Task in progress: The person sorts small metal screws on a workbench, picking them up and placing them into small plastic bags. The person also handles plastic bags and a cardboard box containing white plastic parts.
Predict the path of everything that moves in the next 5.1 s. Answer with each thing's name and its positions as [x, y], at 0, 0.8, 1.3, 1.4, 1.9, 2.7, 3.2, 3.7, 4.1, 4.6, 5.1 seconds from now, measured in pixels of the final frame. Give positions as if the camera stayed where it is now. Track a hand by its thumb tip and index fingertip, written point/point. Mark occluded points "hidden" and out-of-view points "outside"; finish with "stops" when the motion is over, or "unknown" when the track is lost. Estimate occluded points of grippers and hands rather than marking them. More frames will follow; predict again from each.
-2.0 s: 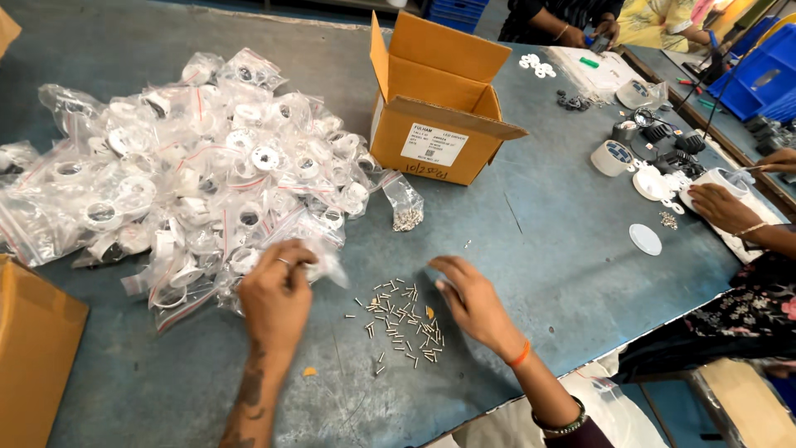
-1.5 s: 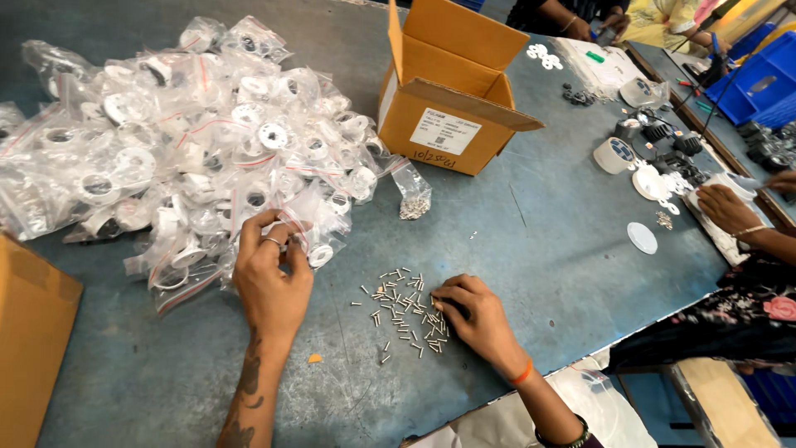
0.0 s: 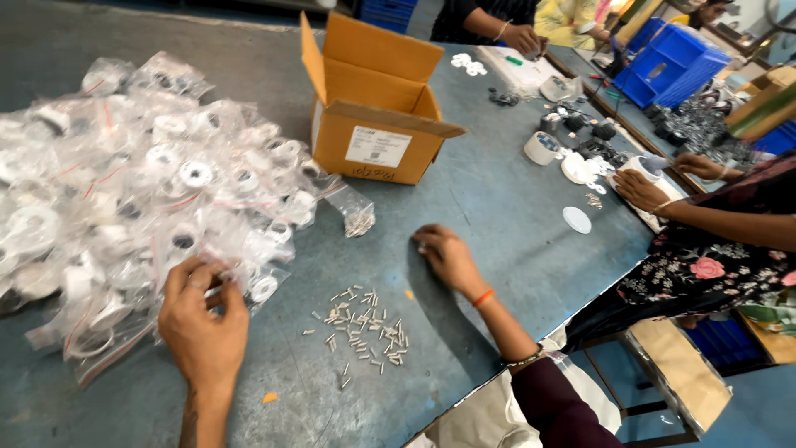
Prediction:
small clear zip bag: [234, 253] hidden hidden hidden [292, 285] [158, 278] [173, 267] [191, 274] stops
pile of small metal screws: [362, 330] [362, 330] [362, 330] [362, 330] [362, 330] [362, 330] [362, 330] [353, 328] [335, 309] [363, 317] [368, 339]
right hand: [424, 249]/[416, 237] [573, 216]/[571, 209] [613, 215]/[612, 209] [621, 209]/[619, 202] [584, 227]/[574, 212] [393, 361]/[359, 355] [436, 428]/[411, 418] [341, 403]/[344, 310] [310, 338]/[302, 318] [349, 296]/[340, 271] [367, 332]/[357, 327]

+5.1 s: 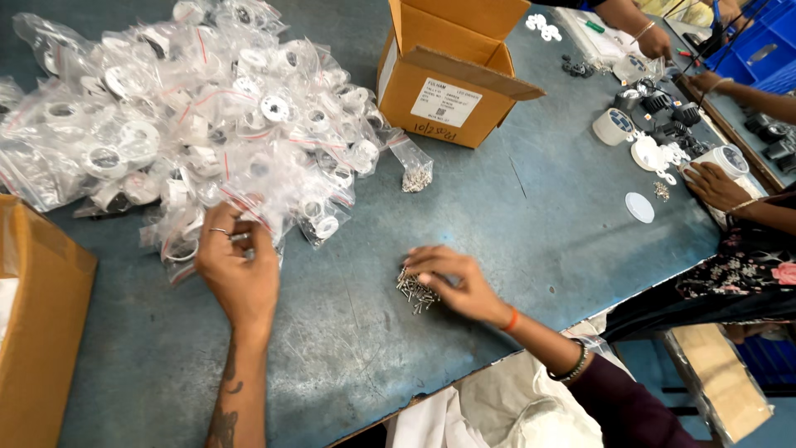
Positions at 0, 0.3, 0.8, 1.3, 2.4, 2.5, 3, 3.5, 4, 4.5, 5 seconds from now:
small clear zip bag: [267, 193] [194, 195] [336, 206] [373, 229] [363, 233] [363, 236] [363, 239] [365, 239] [384, 230] [373, 225] [383, 230]
pile of small metal screws: [418, 287] [417, 280] [411, 287] [411, 279] [432, 245] [428, 244] [406, 256] [398, 260] hidden hidden hidden
left hand: [257, 223]/[254, 205] [186, 229]/[175, 215] [326, 241]/[337, 224] [378, 248]/[382, 239] [403, 268]/[397, 247] [403, 268]/[397, 247] [404, 270]/[396, 253] [401, 271]/[401, 251] [377, 239]/[390, 220] [367, 234]/[378, 214] [372, 241]/[385, 222]
right hand: [421, 279]/[411, 274] [437, 297]/[440, 244] [401, 314]/[402, 258] [400, 279]/[414, 275] [440, 216]/[439, 231] [439, 211]/[433, 228] [448, 219]/[426, 239] [455, 207]/[423, 219] [410, 202]/[400, 188] [420, 274]/[406, 256] [440, 286]/[433, 276]

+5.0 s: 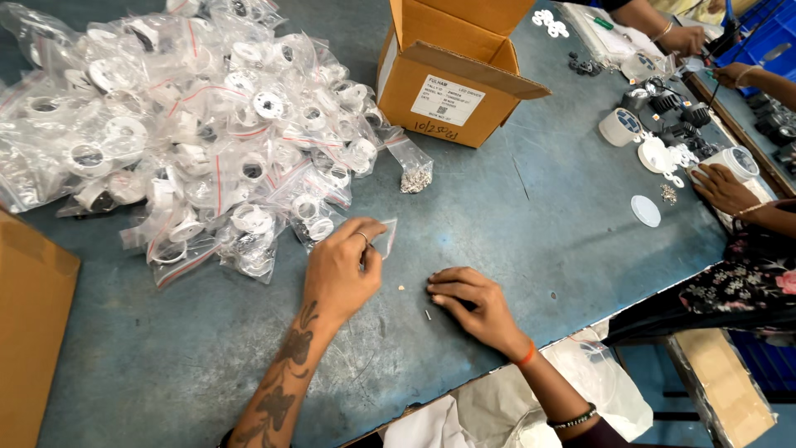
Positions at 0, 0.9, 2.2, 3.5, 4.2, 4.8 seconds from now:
small clear zip bag: [381, 238] [370, 249] stops
left hand: [368, 248]/[383, 229] [397, 278]/[402, 256] [388, 273]/[393, 251] [389, 274]/[397, 253] [392, 276]/[397, 253] [390, 273]/[393, 248]
right hand: [439, 296]/[432, 285] [450, 309]/[436, 294] [443, 327]/[405, 312] [457, 347]/[434, 324] [429, 286]/[421, 277] [440, 278]/[426, 270]

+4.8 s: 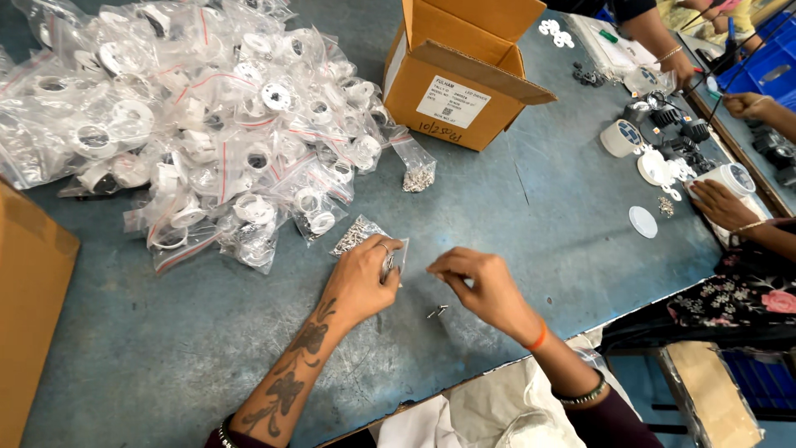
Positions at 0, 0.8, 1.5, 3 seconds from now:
small clear zip bag: [369, 243] [370, 242] [365, 238] [395, 237]
pile of small metal screws: [352, 236] [352, 236] [352, 235] [389, 240]
left hand: [394, 269]/[399, 245] [397, 271]/[403, 244] [394, 271]/[404, 240] [381, 248]/[380, 230]
right hand: [444, 277]/[431, 267] [455, 337]/[442, 327] [414, 257]/[409, 251] [412, 242]/[408, 233]

